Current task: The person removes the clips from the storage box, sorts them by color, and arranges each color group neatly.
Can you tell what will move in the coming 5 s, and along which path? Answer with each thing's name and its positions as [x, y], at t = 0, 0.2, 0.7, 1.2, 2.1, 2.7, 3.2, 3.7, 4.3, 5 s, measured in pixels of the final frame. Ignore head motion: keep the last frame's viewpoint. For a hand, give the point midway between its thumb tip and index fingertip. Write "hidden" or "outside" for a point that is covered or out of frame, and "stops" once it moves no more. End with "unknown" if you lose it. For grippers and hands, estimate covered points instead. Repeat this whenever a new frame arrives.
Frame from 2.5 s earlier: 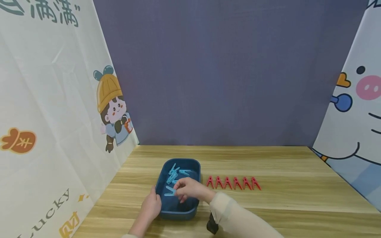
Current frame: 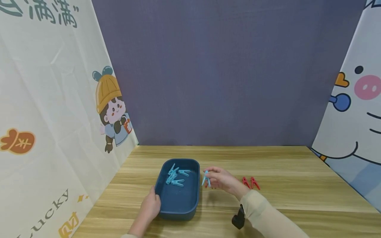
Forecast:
light blue clothespin: [207, 178] [208, 180] [209, 185] [209, 192] [210, 197] stops
right hand: [205, 175] [207, 177] [209, 183] [209, 189] [211, 193] [211, 196] [212, 197] [212, 191] [207, 180] [196, 173]

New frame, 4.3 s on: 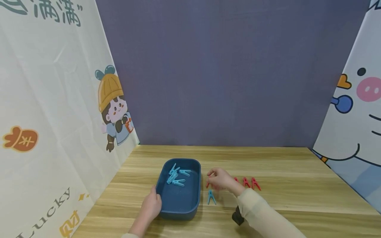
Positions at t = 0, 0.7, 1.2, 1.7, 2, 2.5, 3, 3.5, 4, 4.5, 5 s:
right hand: [209, 180] [198, 173] [188, 168] [180, 166] [177, 166] [176, 166] [175, 170] [175, 173] [175, 176] [173, 177] [172, 175]

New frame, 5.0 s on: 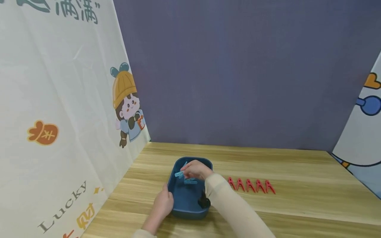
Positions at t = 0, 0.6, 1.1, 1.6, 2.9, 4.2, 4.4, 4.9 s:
light blue clothespin: [180, 175] [185, 171] [189, 168] [193, 168] [208, 168] [219, 172] [220, 174] [225, 178]
right hand: [183, 173] [187, 168] [193, 166] [197, 166] [212, 167] [223, 173] [223, 175] [226, 178]

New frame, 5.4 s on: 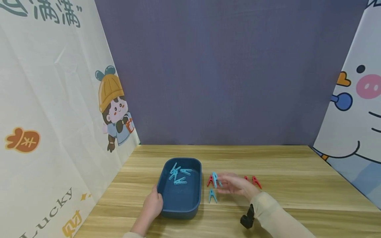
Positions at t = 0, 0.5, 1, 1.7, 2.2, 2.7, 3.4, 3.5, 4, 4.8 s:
light blue clothespin: [215, 179] [218, 182] [220, 187] [223, 193] [222, 195] [222, 195] [222, 196] [222, 196] [222, 196] hidden
right hand: [217, 179] [221, 184] [223, 188] [226, 194] [227, 196] [227, 197] [223, 184] [221, 182] [209, 171] [186, 164]

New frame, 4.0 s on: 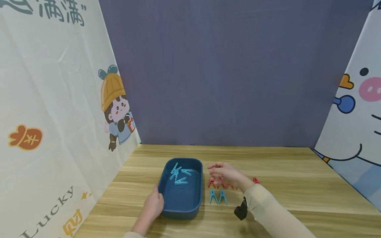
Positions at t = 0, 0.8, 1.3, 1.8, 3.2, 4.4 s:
light blue clothespin: [175, 169] [175, 169] [175, 169] [175, 169] [169, 180] [177, 170]
right hand: [210, 172] [188, 165] [178, 164] [176, 167] [169, 177] [177, 167]

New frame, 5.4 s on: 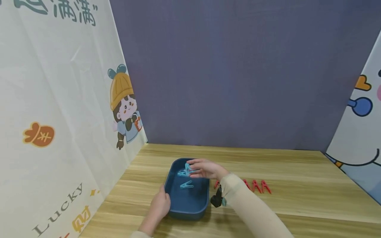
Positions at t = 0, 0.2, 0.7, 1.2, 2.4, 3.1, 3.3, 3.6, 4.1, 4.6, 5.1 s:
light blue clothespin: [189, 169] [191, 169] [195, 169] [198, 169] [214, 173] [220, 175] [223, 177] [226, 177] [230, 180] [234, 185] [238, 190]
right hand: [190, 166] [192, 165] [197, 165] [199, 165] [214, 169] [220, 172] [223, 173] [226, 174] [231, 177] [235, 182] [239, 188]

